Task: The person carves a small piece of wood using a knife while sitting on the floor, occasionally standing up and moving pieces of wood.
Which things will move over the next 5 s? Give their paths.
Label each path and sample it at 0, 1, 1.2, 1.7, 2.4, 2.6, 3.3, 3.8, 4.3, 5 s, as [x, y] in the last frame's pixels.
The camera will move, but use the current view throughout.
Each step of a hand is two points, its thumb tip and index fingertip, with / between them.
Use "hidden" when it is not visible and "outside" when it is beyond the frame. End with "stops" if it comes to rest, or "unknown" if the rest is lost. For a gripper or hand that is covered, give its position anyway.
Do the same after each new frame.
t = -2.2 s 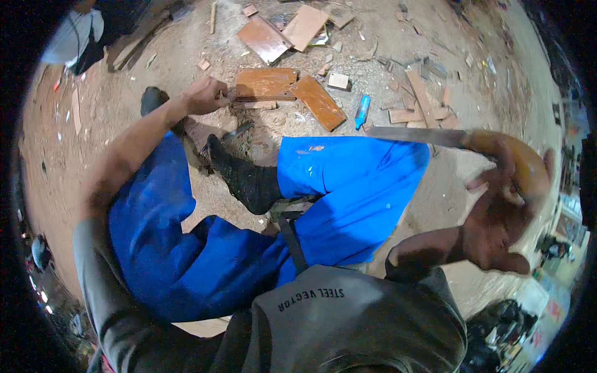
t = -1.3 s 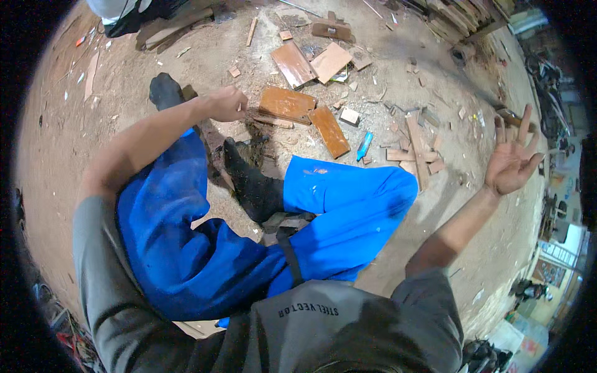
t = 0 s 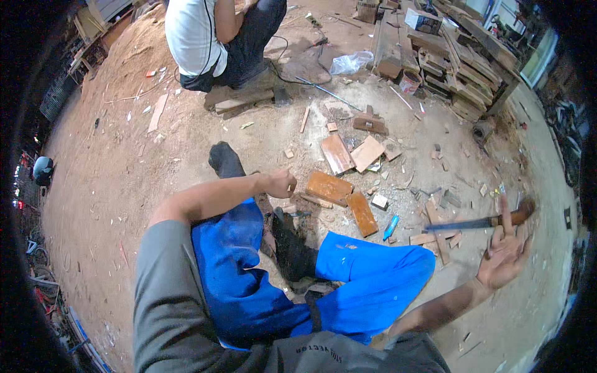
long knife with curved wooden handle: [480, 223] [460, 224] [459, 229] [455, 219] [423, 184] [448, 168] [347, 185] [440, 162] [522, 94] hidden
small orange-brown wood piece: [362, 214] [362, 214] [362, 214] [362, 214] [362, 214] [362, 214] [362, 214] [369, 225] [227, 186] hidden
left hand: [291, 194]/[293, 191] [278, 193]/[278, 188] [282, 195]/[279, 192] [284, 192]/[283, 190] [423, 178]/[410, 186] [438, 192]/[429, 189] [319, 170]/[320, 172] [361, 221]/[375, 218] [228, 197]/[214, 184] unknown
right hand: [533, 237]/[527, 200] [434, 226]/[442, 233] [433, 226]/[446, 237] [433, 217]/[432, 223] [370, 237]/[367, 229] [370, 245]/[373, 236] [374, 199]/[370, 189] [473, 177]/[479, 161] unknown

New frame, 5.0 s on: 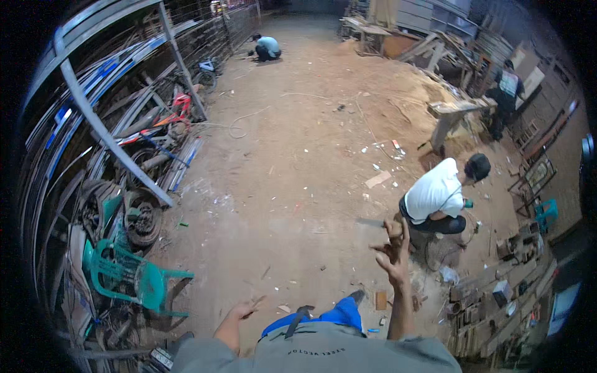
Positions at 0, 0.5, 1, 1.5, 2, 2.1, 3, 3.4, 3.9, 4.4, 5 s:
long knife with curved wooden handle: [382, 225] [377, 253] [368, 232] [327, 137] [263, 111] [263, 79] [277, 49] [279, 57] [263, 64] [264, 40] [255, 48]
small orange-brown wood piece: [257, 302] [263, 273] [270, 244] [223, 270] [211, 233] [223, 203] [236, 180] [238, 158] [241, 135] [235, 143] [237, 136]
left hand: [260, 306]/[254, 310] [236, 332]/[231, 334] [271, 253]/[262, 246] [230, 274]/[220, 276] [212, 237]/[210, 242] [225, 209]/[220, 213] [238, 178]/[235, 185] [249, 155]/[245, 161] [243, 137]/[239, 142] [239, 144]/[235, 148] [241, 138]/[238, 142]
right hand: [379, 258]/[402, 220] [351, 267]/[387, 248] [350, 241]/[384, 228] [314, 159]/[342, 131] [264, 130]/[259, 116] [258, 100]/[254, 92] [284, 49]/[282, 43] [293, 49]/[292, 47] [282, 58]/[279, 60] [268, 50]/[264, 49] [271, 43]/[271, 46]

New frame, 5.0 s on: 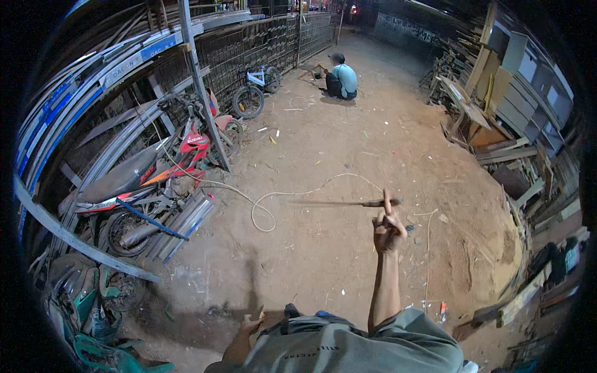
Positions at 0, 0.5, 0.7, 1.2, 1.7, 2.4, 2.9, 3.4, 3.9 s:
long knife with curved wooden handle: [350, 203] [416, 188] [361, 200] [405, 184] [382, 195] [399, 207] [383, 194] [402, 215] [375, 201]
left hand: [265, 322]/[259, 319] [270, 316]/[268, 315] [265, 317]/[257, 314] [271, 316]/[265, 313] [270, 315]/[264, 312] [272, 312]/[267, 309] [268, 309]/[262, 307] [282, 283]/[277, 279] [276, 281]/[271, 276]
right hand: [392, 219]/[391, 224] [384, 217]/[385, 226] [395, 212]/[392, 219] [379, 209]/[378, 213] [364, 213]/[364, 220] [387, 223]/[385, 225] [411, 231]/[407, 236] [373, 223]/[371, 230] [395, 209]/[392, 217]

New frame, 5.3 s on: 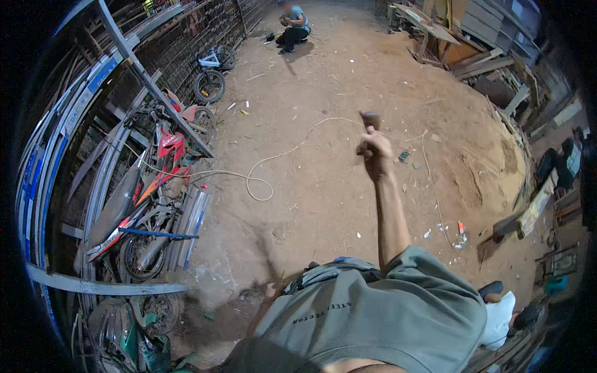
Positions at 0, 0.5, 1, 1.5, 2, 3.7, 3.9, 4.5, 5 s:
long knife with curved wooden handle: [370, 126] [380, 97] [380, 120] [348, 128] [321, 136] [305, 199] [326, 169] [382, 186] [393, 251]
small orange-brown wood piece: hidden hidden hidden [286, 272] [301, 281] [330, 198] [328, 189] [302, 132] [361, 124]
left hand: [285, 284]/[280, 282] [287, 280]/[283, 279] [285, 278]/[281, 278] [287, 269]/[283, 269] [307, 286]/[295, 291] [336, 197]/[329, 200] [330, 189]/[326, 194] [306, 139]/[301, 140] [364, 129]/[355, 130]
right hand: [369, 135]/[367, 138] [385, 137]/[385, 146] [372, 130]/[374, 139] [394, 108]/[390, 110] [376, 58]/[379, 66] [313, 189]/[316, 192] [335, 164]/[334, 164] [384, 184]/[376, 192] [397, 243]/[392, 244]

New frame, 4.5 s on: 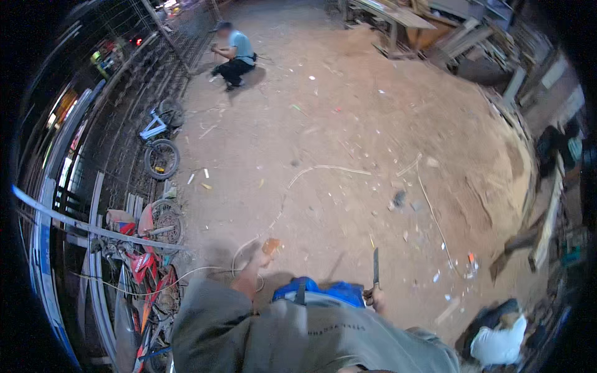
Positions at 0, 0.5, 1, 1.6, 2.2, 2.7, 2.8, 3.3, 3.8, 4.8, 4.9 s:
long knife with curved wooden handle: [376, 272] [398, 320] hidden hidden [466, 268] [483, 237] [492, 209] [523, 166] [528, 172] [529, 177] [529, 180]
small orange-brown wood piece: [271, 247] [338, 221] [400, 202] [435, 200] [522, 205] [534, 248] [533, 260] [529, 249] [527, 253] stops
left hand: [278, 256]/[273, 257] [342, 227]/[331, 232] [413, 204]/[401, 207] [445, 206]/[434, 207] [520, 208]/[518, 208] [533, 243]/[535, 252] [530, 242]/[532, 254] [529, 242]/[528, 254] [526, 240]/[523, 250] [528, 248]/[526, 256] [529, 248]/[527, 257]
right hand: [377, 281]/[370, 291] [400, 324]/[395, 325] [384, 310]/[377, 309] [400, 291]/[395, 290] [472, 265]/[470, 262] [485, 231]/[486, 228] [491, 200]/[492, 197] [519, 164]/[520, 167] [531, 176]/[532, 177] [537, 182]/[537, 183] [538, 185]/[538, 185]

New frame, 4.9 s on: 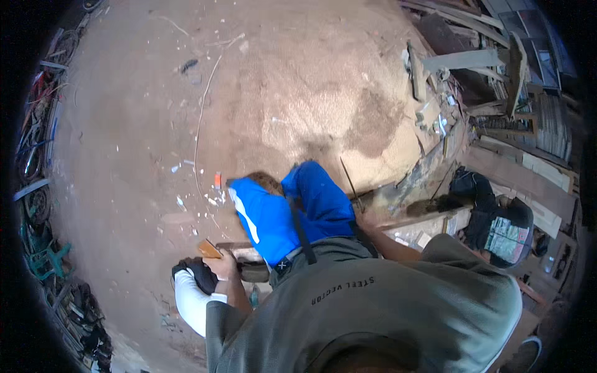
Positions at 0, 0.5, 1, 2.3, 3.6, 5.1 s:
long knife with curved wooden handle: [352, 186] [358, 177] [362, 177] [366, 166] [293, 270] [288, 280]
small orange-brown wood piece: [210, 250] [209, 249] [213, 251] [264, 266] [252, 279] [252, 282]
left hand: [223, 251]/[210, 256] [221, 249]/[209, 254] [225, 249]/[212, 251] [275, 265]/[262, 268] [246, 277]/[248, 273] [255, 279]/[251, 280]
right hand: [356, 208]/[361, 211] [363, 199]/[369, 199] [370, 199]/[376, 193] [370, 183]/[373, 183] [314, 273]/[316, 265] [307, 289]/[300, 281]

